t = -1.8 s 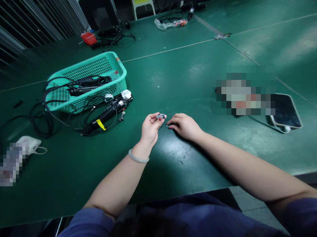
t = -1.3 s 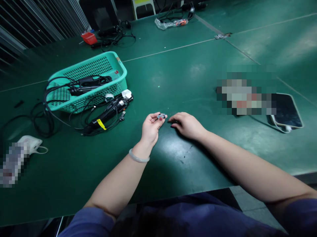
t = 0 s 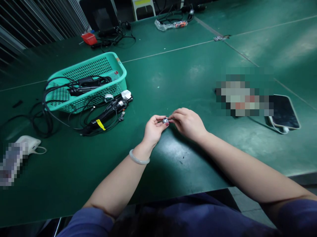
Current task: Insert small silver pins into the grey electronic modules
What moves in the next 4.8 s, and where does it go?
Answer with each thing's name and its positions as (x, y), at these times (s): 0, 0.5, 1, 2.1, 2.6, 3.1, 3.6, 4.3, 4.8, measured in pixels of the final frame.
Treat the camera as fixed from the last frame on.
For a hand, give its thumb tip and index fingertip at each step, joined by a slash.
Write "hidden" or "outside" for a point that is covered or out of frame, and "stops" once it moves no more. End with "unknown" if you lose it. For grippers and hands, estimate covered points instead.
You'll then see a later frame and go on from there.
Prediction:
grey electronic module: (166, 121) (152, 116) (123, 134) hidden (161, 114) (162, 116) (165, 116) (168, 116) (170, 117)
left hand: (170, 123)/(165, 118) (152, 117)/(150, 114) (128, 133)/(125, 130) (160, 116)/(166, 116) (160, 111)/(162, 110) (161, 113)/(164, 111) (164, 114)/(165, 111) (173, 121)/(171, 109) (174, 122)/(174, 111)
right hand: (170, 119)/(168, 119) (173, 113)/(170, 111) (174, 115)/(169, 113) (169, 123)/(166, 118) (165, 126)/(164, 127) (167, 120)/(168, 122) (170, 117)/(169, 115) (174, 113)/(172, 116) (173, 114)/(173, 118)

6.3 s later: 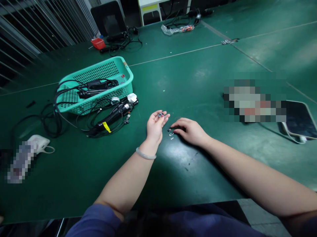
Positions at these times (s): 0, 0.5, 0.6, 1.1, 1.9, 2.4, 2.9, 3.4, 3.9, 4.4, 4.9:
grey electronic module: (161, 115) (163, 115) (165, 116) (170, 118) (172, 120) (173, 121) (173, 120) (165, 116) (167, 116) (175, 120) (175, 120)
left hand: (164, 116)/(161, 112) (167, 115)/(164, 111) (168, 116)/(166, 112) (174, 118)/(171, 113) (179, 122)/(172, 117) (180, 124)/(172, 118) (180, 122)/(171, 118) (169, 117)/(165, 112) (168, 116)/(168, 110) (178, 120)/(174, 116) (176, 119)/(174, 117)
right hand: (173, 129)/(170, 129) (171, 131)/(171, 133) (172, 130)/(171, 132) (178, 120)/(178, 124) (178, 119)/(178, 122) (180, 118)/(180, 121) (177, 120)/(176, 121) (171, 129)/(170, 129) (170, 127)/(170, 130) (185, 117)/(179, 121) (185, 116)/(178, 119)

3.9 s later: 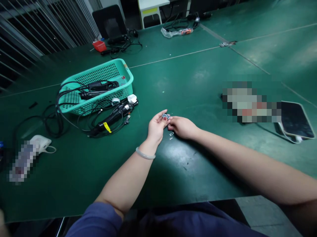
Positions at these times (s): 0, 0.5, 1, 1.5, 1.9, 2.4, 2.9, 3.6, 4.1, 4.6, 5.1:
grey electronic module: (166, 117) (174, 121) (174, 121) (164, 116) (166, 117) (167, 116) (167, 117) (173, 121) (172, 120) (168, 117) (173, 121)
rectangular silver clip: (171, 134) (171, 134) (171, 134) (171, 134) (175, 134) (175, 132) (175, 131) (175, 131) (175, 131) (174, 131) (177, 121)
small silver pin: (171, 138) (171, 138) (171, 138) (171, 138) (171, 138) (171, 138) (171, 138) (176, 120) hidden hidden hidden
left hand: (168, 117)/(167, 111) (177, 120)/(173, 117) (175, 120)/(174, 117) (165, 116)/(164, 112) (167, 117)/(166, 112) (168, 118)/(167, 112) (170, 118)/(167, 114) (178, 123)/(172, 118) (178, 123)/(170, 117) (171, 119)/(166, 114) (177, 123)/(172, 117)
right hand: (169, 128)/(169, 130) (183, 118)/(178, 122) (183, 117)/(177, 120) (174, 133)/(172, 131) (175, 130)/(173, 131) (177, 131)/(177, 132) (176, 133)/(175, 133) (178, 119)/(178, 122) (179, 115)/(178, 119) (176, 130)/(176, 132) (180, 118)/(179, 119)

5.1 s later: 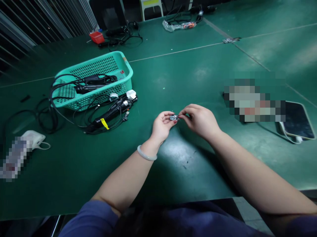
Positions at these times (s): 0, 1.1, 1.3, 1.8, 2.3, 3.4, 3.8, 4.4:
grey electronic module: (173, 118) (152, 116) (132, 131) (130, 135) (134, 130) (155, 114) (159, 116) (165, 120)
rectangular silver clip: (177, 118) hidden hidden (170, 140) stops
left hand: (178, 121)/(173, 114) (153, 120)/(151, 113) (131, 132)/(131, 126) (132, 138)/(134, 133) (136, 130)/(140, 127) (154, 114)/(156, 111) (158, 115)/(161, 113) (165, 118)/(168, 115)
right hand: (181, 115)/(180, 116) (180, 113)/(179, 115) (180, 114)/(178, 116) (180, 114)/(178, 117) (179, 114)/(178, 117) (173, 125)/(169, 126) (167, 136)/(164, 131) (171, 121)/(172, 120)

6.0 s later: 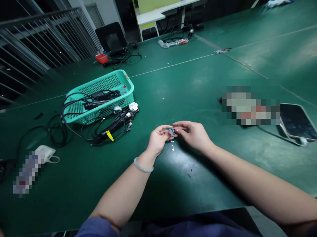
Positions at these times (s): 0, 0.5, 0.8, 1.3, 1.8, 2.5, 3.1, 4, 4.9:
grey electronic module: (171, 132) (171, 132) (167, 128) (168, 128) (169, 128) (170, 129) (173, 136) (172, 136) (165, 128)
left hand: (174, 131)/(171, 128) (174, 130)/(171, 128) (167, 126)/(165, 124) (167, 127)/(168, 123) (167, 127)/(166, 125) (171, 128)/(171, 124) (175, 134)/(178, 133) (175, 134)/(178, 133) (164, 127)/(168, 125)
right hand: (176, 129)/(172, 126) (173, 129)/(171, 124) (179, 129)/(176, 127) (184, 130)/(181, 131) (182, 124)/(181, 127) (177, 127)/(174, 124) (177, 133)/(175, 130) (176, 133)/(171, 132) (179, 131)/(175, 132)

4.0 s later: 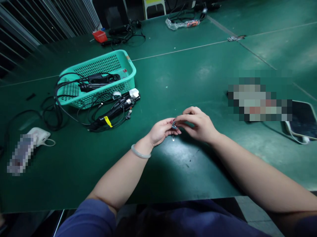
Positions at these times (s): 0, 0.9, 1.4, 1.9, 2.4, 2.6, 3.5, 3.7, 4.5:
grey electronic module: (174, 126) (167, 117) (169, 118) (173, 119) (173, 118) (173, 118) (169, 116) (173, 118) (170, 117)
small silver pin: (173, 132) (173, 132) (173, 132) (173, 132) (173, 132) (173, 132) (173, 128) (179, 116) hidden
left hand: (177, 123)/(180, 123) (166, 116)/(170, 114) (167, 116)/(170, 113) (174, 119)/(173, 116) (175, 120)/(172, 116) (176, 120)/(172, 117) (170, 118)/(168, 114) (175, 121)/(171, 115) (171, 118)/(170, 114)
right hand: (178, 123)/(173, 122) (181, 121)/(176, 122) (177, 122)/(175, 125) (177, 119)/(175, 118) (180, 119)/(174, 117) (180, 119)/(172, 117) (175, 124)/(175, 127) (181, 116)/(180, 118) (174, 134)/(173, 130)

